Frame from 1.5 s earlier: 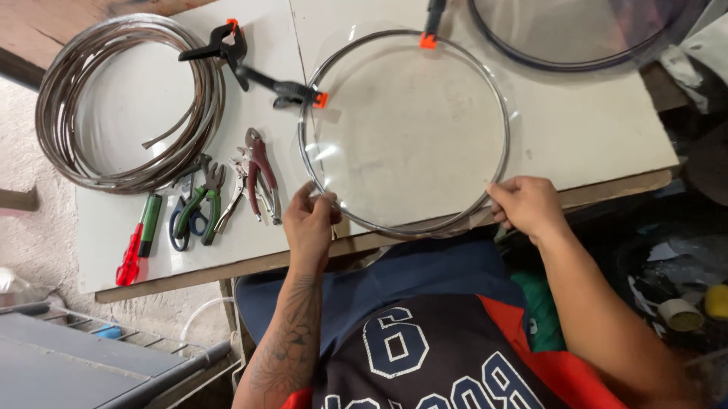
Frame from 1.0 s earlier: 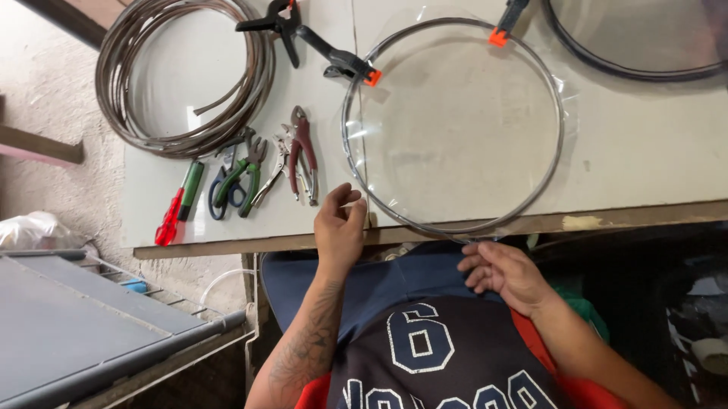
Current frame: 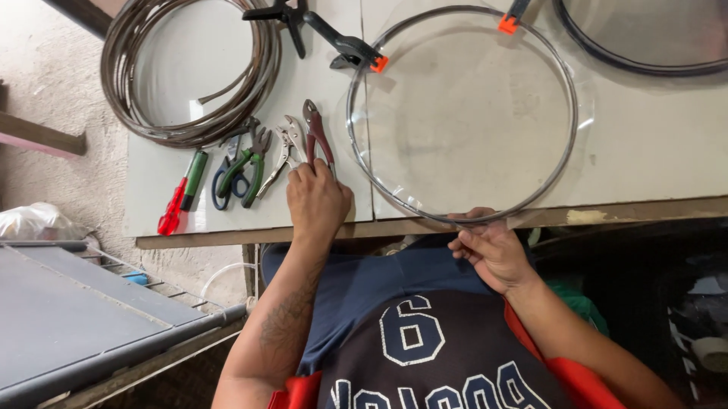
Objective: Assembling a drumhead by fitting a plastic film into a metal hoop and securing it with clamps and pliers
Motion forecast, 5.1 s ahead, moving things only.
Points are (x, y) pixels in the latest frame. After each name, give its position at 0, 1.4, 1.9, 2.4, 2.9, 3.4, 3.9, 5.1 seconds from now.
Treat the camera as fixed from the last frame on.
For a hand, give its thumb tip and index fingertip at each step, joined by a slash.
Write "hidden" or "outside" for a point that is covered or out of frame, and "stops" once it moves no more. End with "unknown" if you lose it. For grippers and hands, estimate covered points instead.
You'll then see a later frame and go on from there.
green-handled pliers: (248, 166) (248, 166) (248, 166) (248, 166) (248, 166) (248, 166) (255, 159) (262, 160)
maroon-handled pliers: (317, 137) (331, 148) stops
left hand: (338, 190)/(317, 162) (433, 214)/(428, 215) (435, 209)/(432, 218) (443, 218)/(434, 223) (324, 184)/(279, 158) (359, 175)/(333, 167) (261, 190)/(238, 161) (265, 189)/(253, 178)
right hand: (463, 233)/(469, 218) (445, 213)/(448, 221) (436, 217)/(440, 221) (440, 213)/(444, 223) (447, 209)/(449, 218) stops

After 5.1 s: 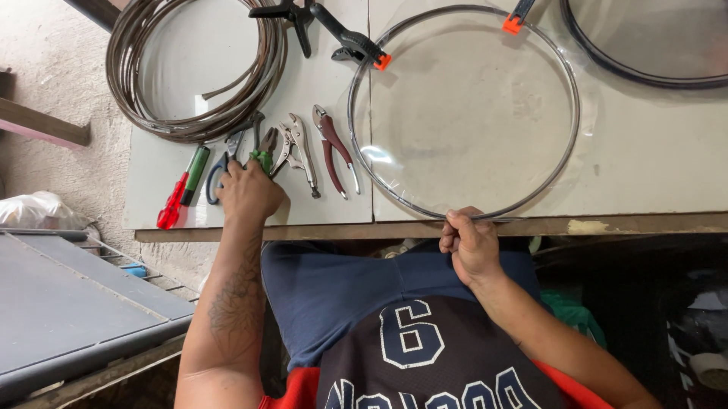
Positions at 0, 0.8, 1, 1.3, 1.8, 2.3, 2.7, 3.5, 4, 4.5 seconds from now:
silver locking pliers: (295, 152) (295, 152) (295, 152) (295, 152) (300, 149) (333, 201) (416, 250) (423, 249) stops
left hand: (266, 186)/(254, 175) (308, 170)/(278, 153) (325, 177)/(295, 157) (322, 177)/(297, 166) (319, 186)/(299, 171) (318, 210)/(325, 204) (403, 258)/(412, 257) (370, 273)/(367, 286) (375, 269)/(367, 275) (371, 266)/(369, 279)

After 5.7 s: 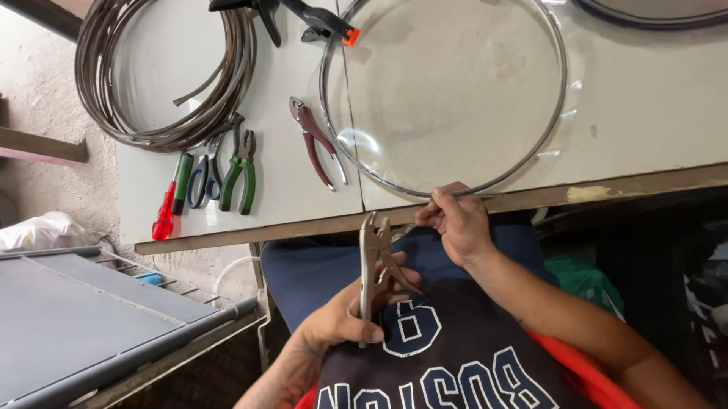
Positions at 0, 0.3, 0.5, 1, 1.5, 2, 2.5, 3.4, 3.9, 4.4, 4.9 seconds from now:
silver locking pliers: (375, 261) (362, 261) (362, 253) (397, 252) (419, 233) stops
left hand: (380, 336)/(401, 256) (367, 325)/(385, 251) (374, 317)/(383, 244) (401, 311)/(401, 239) (417, 291)/(416, 221) (424, 287)/(421, 216) (425, 286)/(420, 217) (426, 282)/(417, 216) (424, 284)/(416, 218) (424, 287)/(421, 231) (425, 282)/(424, 223)
right hand: (436, 191)/(438, 199) (425, 202)/(442, 190) (428, 194)/(444, 190) (431, 183)/(444, 188) (430, 175)/(442, 189) (430, 173)/(439, 189) (430, 174)/(439, 190) (432, 179)/(436, 190) stops

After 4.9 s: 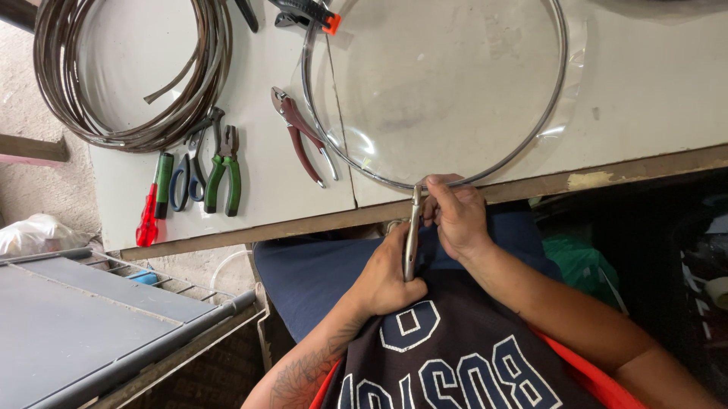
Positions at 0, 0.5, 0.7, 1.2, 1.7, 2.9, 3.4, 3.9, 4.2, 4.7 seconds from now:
silver locking pliers: (412, 232) (418, 230) (418, 231) (418, 231) (408, 238) (402, 243) (417, 246) (406, 227) (410, 221) (410, 222)
left hand: (422, 282)/(419, 219) (425, 283)/(423, 227) (424, 280)/(423, 231) (423, 276)/(423, 232) (414, 291)/(410, 279) (354, 262)/(369, 304) (418, 309)/(432, 268) (414, 278)/(414, 227) (412, 272)/(416, 243) (416, 271)/(415, 247)
right hand: (426, 177)/(424, 183) (426, 177)/(425, 184) (425, 178)/(423, 185) (425, 178)/(423, 184) (429, 178)/(426, 185) (431, 161)/(427, 175) (429, 164)/(427, 178) (426, 158)/(431, 175) stops

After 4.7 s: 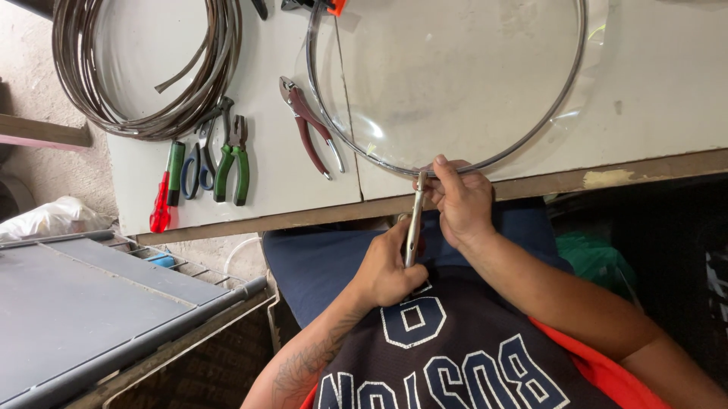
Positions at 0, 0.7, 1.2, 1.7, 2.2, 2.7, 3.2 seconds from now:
left hand: (419, 268)/(419, 244) (418, 266)/(423, 234) (424, 262)/(423, 215) (420, 262)/(421, 233) (421, 262)/(420, 242) (422, 261)/(418, 232) (417, 265)/(418, 239)
right hand: (432, 153)/(436, 171) (430, 155)/(437, 199) (433, 158)/(431, 189) (433, 162)/(427, 175) (430, 162)/(425, 176) (427, 166)/(426, 182) (419, 171)/(419, 172)

